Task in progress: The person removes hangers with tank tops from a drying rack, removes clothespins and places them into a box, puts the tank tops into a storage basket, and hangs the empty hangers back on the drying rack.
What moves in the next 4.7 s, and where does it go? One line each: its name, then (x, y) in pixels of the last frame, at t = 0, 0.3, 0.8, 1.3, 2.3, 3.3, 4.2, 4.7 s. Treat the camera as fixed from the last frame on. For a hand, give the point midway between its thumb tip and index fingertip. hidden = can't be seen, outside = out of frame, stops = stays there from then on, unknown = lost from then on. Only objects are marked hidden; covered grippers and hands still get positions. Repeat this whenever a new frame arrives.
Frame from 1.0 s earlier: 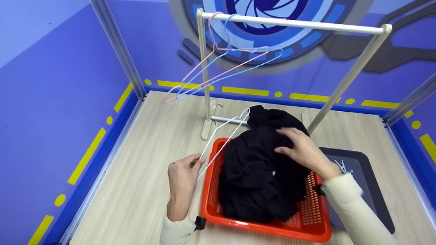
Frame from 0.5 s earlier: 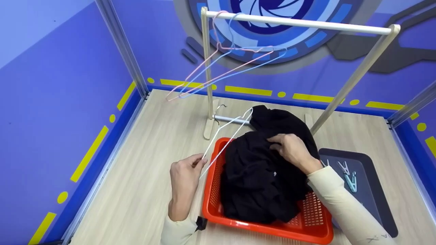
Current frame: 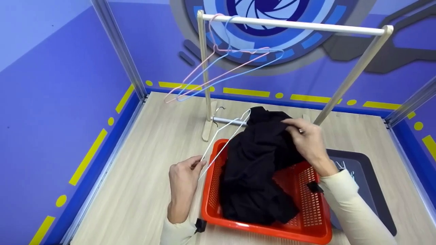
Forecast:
black tank top: (266, 146) (273, 146) (270, 171) (274, 172) (272, 170) (273, 173) (271, 180) (272, 182)
right hand: (286, 127) (302, 126) (278, 162) (261, 189) (270, 147) (277, 140) (276, 171) (279, 184)

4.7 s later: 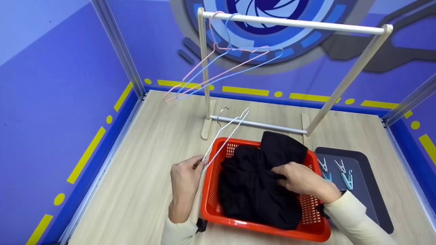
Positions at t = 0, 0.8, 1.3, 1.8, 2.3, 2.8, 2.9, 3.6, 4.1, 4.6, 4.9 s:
white wire hanger: (224, 137) (225, 137) (225, 136) (225, 137) (225, 137) (225, 137) (224, 136) (221, 136) (233, 122) (237, 83) (242, 74)
left hand: (209, 161) (210, 161) (209, 160) (209, 161) (209, 160) (209, 161) (209, 161) (206, 158) (210, 135) (218, 99) (224, 89)
right hand: (278, 182) (282, 140) (281, 160) unknown

